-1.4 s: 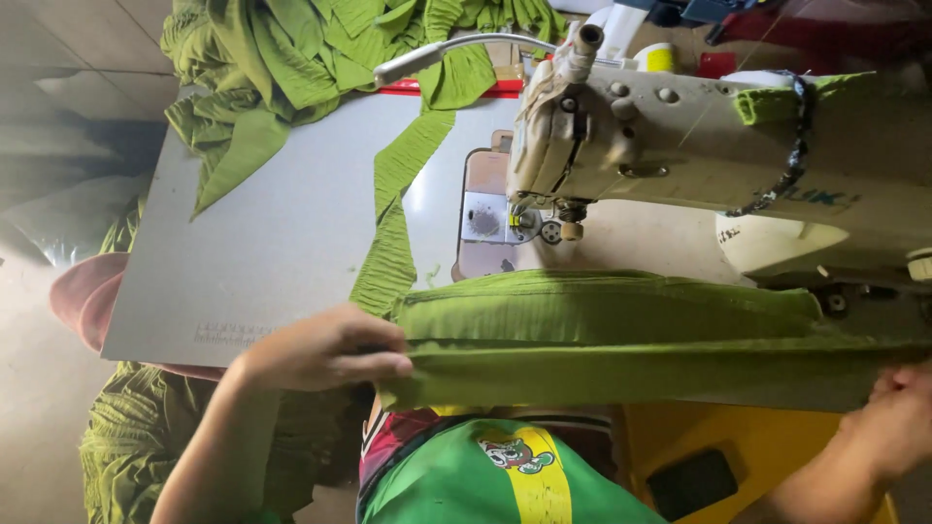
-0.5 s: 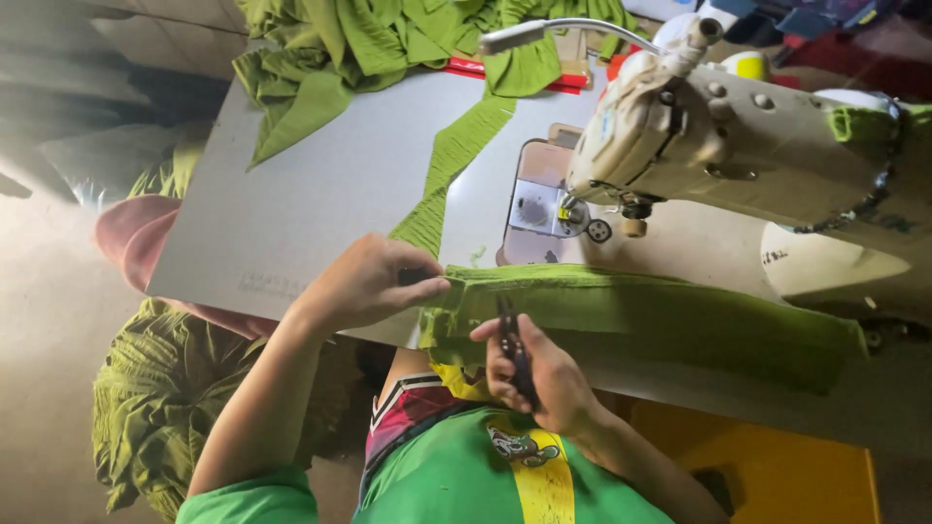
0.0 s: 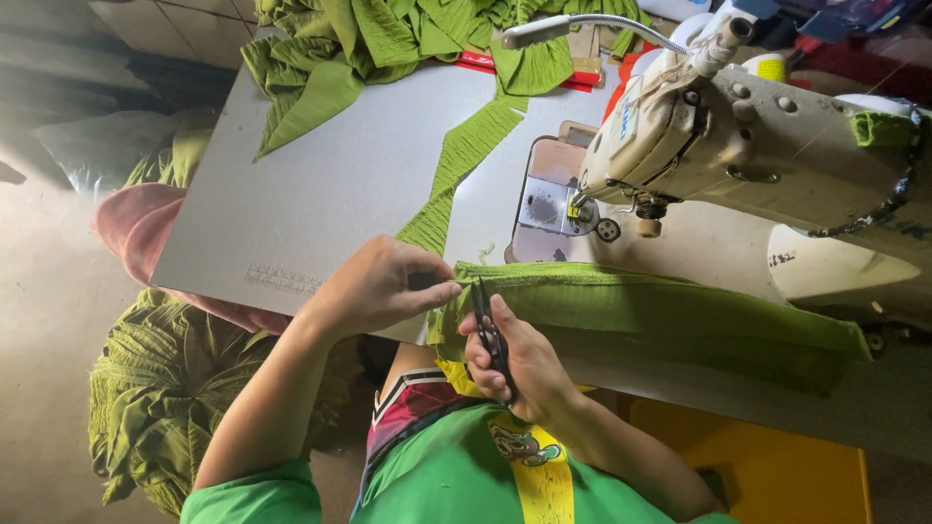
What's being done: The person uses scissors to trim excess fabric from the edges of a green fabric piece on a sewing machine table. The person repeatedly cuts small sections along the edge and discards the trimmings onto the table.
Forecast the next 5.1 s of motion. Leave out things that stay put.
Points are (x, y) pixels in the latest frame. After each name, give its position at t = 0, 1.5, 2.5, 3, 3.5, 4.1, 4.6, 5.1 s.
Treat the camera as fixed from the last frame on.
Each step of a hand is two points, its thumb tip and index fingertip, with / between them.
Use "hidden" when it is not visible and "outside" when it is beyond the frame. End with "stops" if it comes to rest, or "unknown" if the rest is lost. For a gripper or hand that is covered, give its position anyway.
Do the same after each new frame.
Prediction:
black thread snips: (492, 341) (895, 367) (496, 360) (492, 345) (535, 305) (816, 439) (873, 402) (908, 378)
green pleated fabric strip: (449, 182) (660, 331) (663, 328) (663, 328) (663, 328) (663, 328) hidden hidden
green pleated fabric strip: hidden (451, 166) (464, 131) (449, 134) (501, 183) (566, 300) (687, 363) (638, 331)
green pleated fabric strip: hidden hidden hidden hidden hidden (469, 31) (407, 160) (391, 153)
left hand: (458, 289)/(460, 292) (461, 305)/(437, 301) (453, 284)/(428, 297) (451, 290)/(431, 297) (494, 344)/(494, 334) (382, 164)/(390, 184) (391, 333)/(387, 327) (415, 308)/(402, 304)
right hand: (500, 297)/(460, 329) (882, 340)/(894, 346) (500, 320)/(462, 357) (500, 310)/(469, 346) (505, 314)/(502, 352) (751, 404)/(744, 386) unknown

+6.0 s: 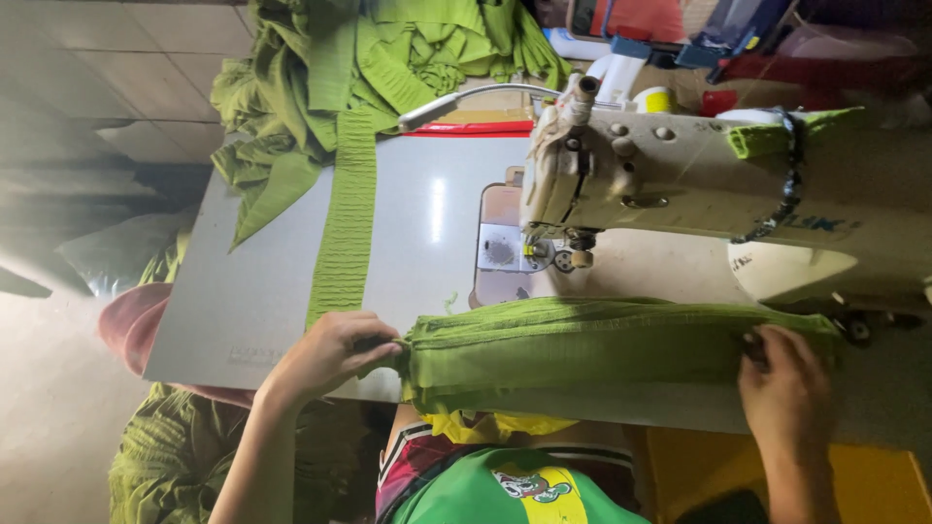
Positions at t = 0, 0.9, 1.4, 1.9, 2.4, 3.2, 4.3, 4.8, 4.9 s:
black thread snips: (756, 348) (429, 378) (468, 370) (921, 362) (590, 393) (460, 376) outside outside (926, 361)
green pleated fabric strip: (347, 218) (336, 221) (339, 252) (627, 354) (625, 342) (611, 345) hidden hidden hidden
green pleated fabric strip: hidden hidden hidden (342, 226) (329, 250) (316, 256) (616, 354) (671, 380) (640, 355)
green pleated fabric strip: hidden hidden hidden hidden hidden hidden (369, 221) (377, 249) (380, 237)
left hand: (399, 350)/(404, 346) (395, 338)/(382, 354) (427, 377)/(417, 381) (389, 363)/(371, 371) (410, 344)/(413, 335) (406, 352)/(397, 343) (423, 383)/(398, 355) (442, 372)/(450, 363) (447, 352)/(453, 345)
right hand: (751, 352)/(759, 325) (427, 339)/(409, 377) (434, 404)/(435, 346) (891, 328)/(900, 348) (627, 380)/(568, 369) (462, 351)/(445, 388) (883, 363)/(927, 371) outside (870, 336)/(891, 331)

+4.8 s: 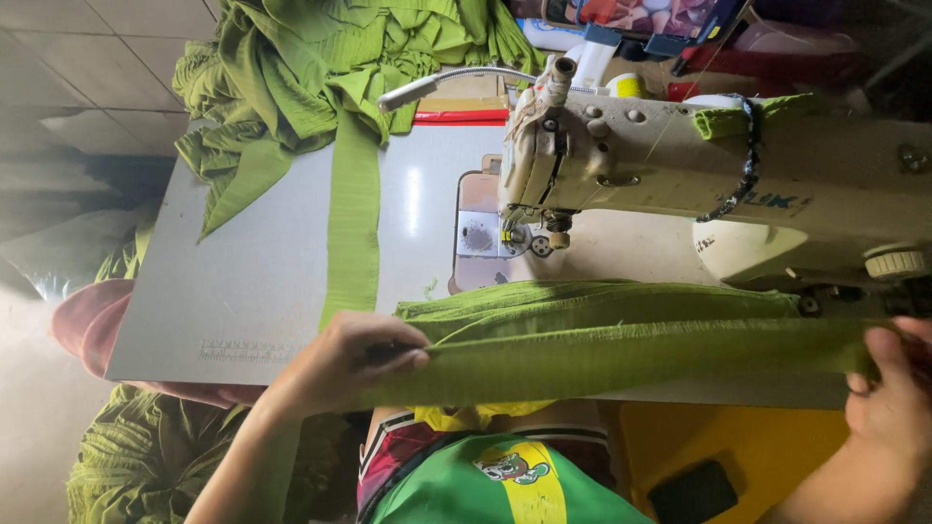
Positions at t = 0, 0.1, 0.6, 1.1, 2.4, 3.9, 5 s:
black thread snips: (914, 357) (863, 335) (799, 320) (728, 311) (468, 409) (791, 310) (413, 394)
green pleated fabric strip: (641, 361) (611, 339) (575, 334) (557, 335) (601, 325) hidden hidden
green pleated fabric strip: (352, 240) (355, 228) (355, 228) (374, 258) (368, 274) (578, 337) (594, 327)
green pleated fabric strip: hidden hidden hidden hidden hidden (316, 235) (293, 239)
left hand: (421, 361)/(428, 352) (425, 342)/(431, 336) (387, 345)/(386, 349) (369, 332)/(371, 329) (400, 331)/(442, 285) (380, 341)/(380, 337) (361, 338)/(359, 344)
right hand: (872, 333)/(893, 328) (815, 315)/(833, 310) (773, 306)/(782, 305) (717, 320)/(718, 298) (445, 395)/(454, 378) (777, 309)/(788, 306) (409, 357)/(390, 400)

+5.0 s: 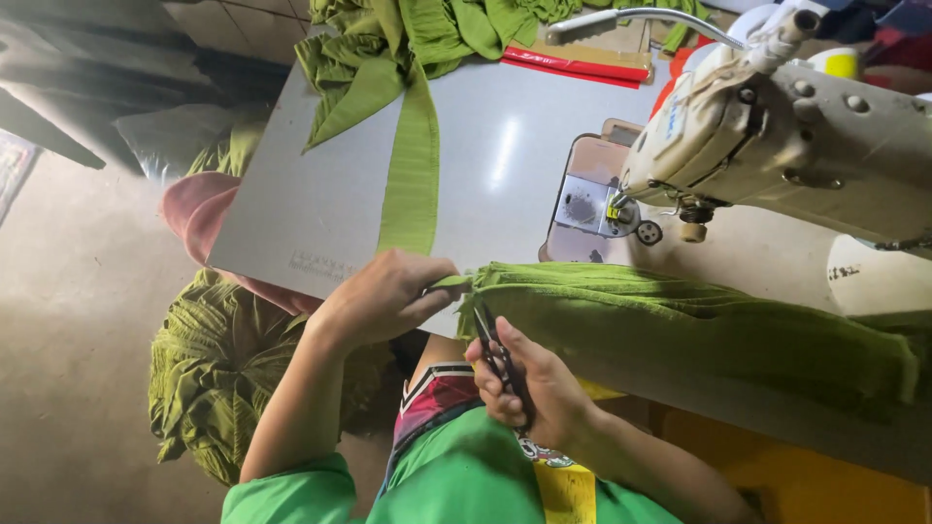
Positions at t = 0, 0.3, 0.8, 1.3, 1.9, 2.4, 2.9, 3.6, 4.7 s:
black thread snips: (498, 360) (494, 344) (534, 320) (725, 494) outside hidden hidden hidden (848, 352)
green pleated fabric strip: (412, 175) (400, 191) (423, 199) (584, 274) (784, 393) (681, 398) (752, 448) (727, 356) (686, 330)
green pleated fabric strip: hidden hidden hidden hidden (479, 108) (382, 131) (418, 181) (456, 168) (429, 157)
left hand: (459, 292)/(453, 297) (457, 305)/(438, 305) (488, 334)/(483, 336) (585, 390)/(614, 370) (433, 251)/(440, 244) (367, 320)/(347, 308) (408, 341)/(410, 342) (456, 307)/(434, 297) (475, 300)/(478, 302)
right hand: (501, 322)/(473, 359) (494, 308)/(474, 348) (534, 297)/(489, 311) (693, 496)/(679, 476) outside outside unknown

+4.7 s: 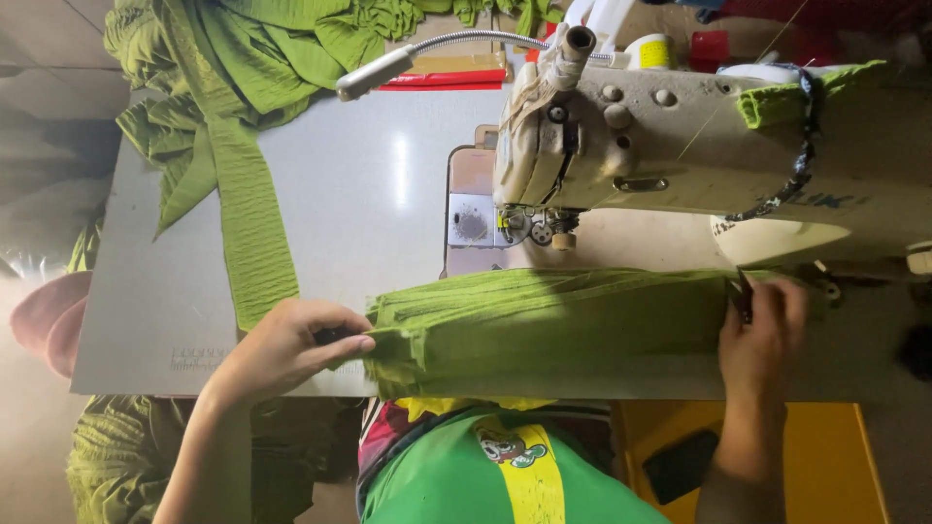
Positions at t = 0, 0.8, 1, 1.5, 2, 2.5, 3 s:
black thread snips: (743, 297) (428, 389) (437, 383) (697, 362) (564, 369) (425, 377) (443, 354)
green pleated fabric strip: (253, 226) (203, 241) (209, 245) (498, 375) (590, 335) (592, 328) (592, 328)
green pleated fabric strip: hidden hidden hidden (292, 253) (333, 244) (325, 239) (323, 266)
left hand: (371, 350)/(378, 348) (358, 329)/(361, 332) (365, 333)/(365, 338) (405, 398)/(393, 384) (378, 324)/(370, 328) (372, 345)/(372, 327) (415, 399)/(412, 378)
right hand: (739, 302)/(752, 288) (429, 352)/(404, 392) (435, 343)/(418, 383) (649, 343)/(666, 337) (802, 313)/(789, 342) (425, 338)/(403, 386) (436, 363)/(407, 388)

